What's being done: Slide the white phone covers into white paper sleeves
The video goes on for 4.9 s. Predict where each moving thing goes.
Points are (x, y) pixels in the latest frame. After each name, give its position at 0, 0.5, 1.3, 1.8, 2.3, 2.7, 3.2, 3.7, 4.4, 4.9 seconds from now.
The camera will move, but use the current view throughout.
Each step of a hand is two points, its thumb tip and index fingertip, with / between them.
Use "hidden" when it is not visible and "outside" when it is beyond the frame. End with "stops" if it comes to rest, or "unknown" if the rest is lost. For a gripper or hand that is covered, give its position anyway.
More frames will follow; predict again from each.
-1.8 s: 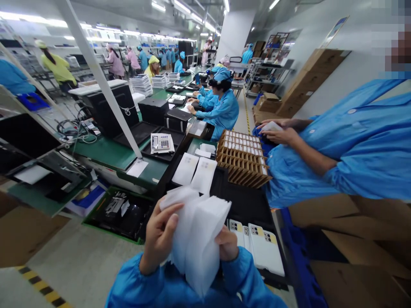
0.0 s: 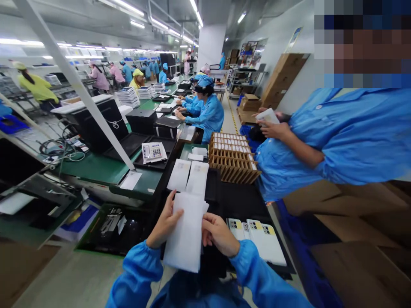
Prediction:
white paper sleeve: hidden hidden (195, 266) outside (280, 288) (266, 241) (280, 247) (273, 265) (288, 272) (282, 272)
white phone cover: (258, 240) (258, 240) (258, 240) (258, 240) (267, 241) (372, 227) (319, 260) (344, 211) (319, 210) (318, 212)
left hand: (182, 207)/(174, 190) (185, 213)/(183, 202) (205, 273)/(204, 262) outside (305, 280)/(295, 292) (286, 240)/(282, 244) (318, 265)/(296, 259) (287, 255)/(266, 229) (301, 260)/(300, 278) (296, 255)/(297, 269)
right hand: (198, 219)/(198, 223) (204, 219)/(206, 228) (242, 242)/(243, 250) (261, 239)/(268, 232) (268, 237)/(271, 239) (359, 232)/(349, 226) (317, 241)/(279, 238) (345, 217)/(311, 195) (325, 214)/(302, 205) (326, 214)/(302, 205)

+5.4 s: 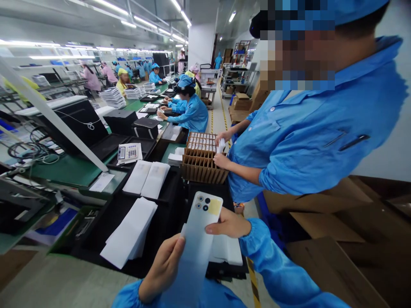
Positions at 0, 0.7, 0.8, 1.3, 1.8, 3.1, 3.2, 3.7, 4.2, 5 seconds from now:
white paper sleeve: (191, 268) (191, 251) (186, 251) (153, 179) (156, 179) stops
white phone cover: (199, 235) (189, 251) (184, 252) hidden hidden hidden hidden hidden hidden hidden
white paper sleeve: hidden hidden hidden hidden hidden (142, 230) (162, 233) (182, 233) (181, 247) (186, 265)
white phone cover: hidden hidden hidden hidden (204, 236) (225, 237) (232, 227) (216, 260) (229, 233) (204, 196)
left hand: (185, 236)/(187, 254) (181, 229)/(186, 246) (174, 230)/(184, 244) (125, 239)/(122, 227) (129, 235)/(128, 224) (141, 232)/(140, 235) (159, 233)/(160, 232) (185, 246)/(189, 244) (182, 238)/(186, 237) (187, 244)/(191, 244)
right hand: (208, 231)/(197, 221) (197, 240)/(190, 213) (192, 246)/(184, 222) (144, 166)/(146, 167) (191, 188)/(192, 191) (226, 231)/(226, 237) (234, 225)/(232, 229) (225, 263)/(203, 242) (239, 229)/(230, 227) (222, 197)/(222, 202)

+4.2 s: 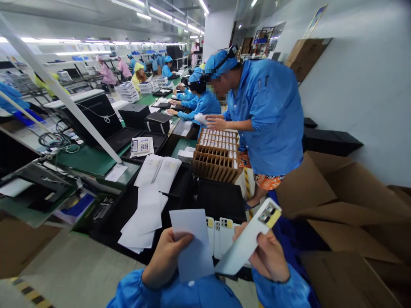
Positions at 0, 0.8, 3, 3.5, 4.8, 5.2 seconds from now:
white paper sleeve: (192, 244) (201, 262) (189, 224) (188, 226) (163, 157) (164, 177)
white phone cover: (249, 238) (224, 196) (217, 227) (207, 224) (151, 157) hidden
left hand: (194, 235)/(197, 234) (199, 242)/(202, 242) (192, 234)/(199, 234) (203, 237)/(198, 228) (154, 216)/(147, 209) (151, 219)/(147, 207)
right hand: (257, 234)/(246, 230) (240, 198)/(239, 203) (217, 231)/(214, 219) (215, 235)/(222, 216) (176, 148)/(177, 148) (170, 148)/(172, 146)

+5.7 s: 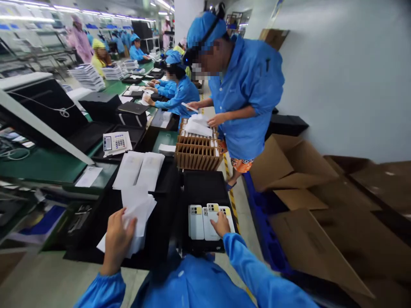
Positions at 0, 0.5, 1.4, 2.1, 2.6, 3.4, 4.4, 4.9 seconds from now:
white paper sleeve: (137, 210) (184, 263) (178, 225) (173, 227) (170, 227) (187, 226) (146, 176) (150, 172)
white phone cover: (214, 220) (212, 219) (257, 217) (227, 216) (210, 215) (195, 224) hidden hidden
left hand: (134, 216)/(126, 206) (176, 273)/(180, 277) (180, 232)/(188, 227) (184, 238)/(189, 230) (191, 231)/(199, 224) (201, 234)/(184, 200) (126, 231)/(124, 221) (126, 224)/(121, 213)
right hand: (213, 211)/(216, 214) (209, 220)/(222, 210) (255, 221)/(253, 216) unknown

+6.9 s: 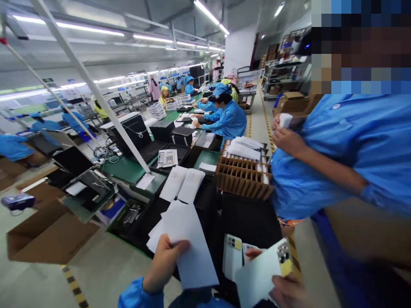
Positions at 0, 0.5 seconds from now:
white paper sleeve: (189, 246) (211, 267)
left hand: (188, 241)/(190, 240) (212, 246)/(215, 254)
right hand: (270, 272)/(252, 249) (263, 279)/(251, 262)

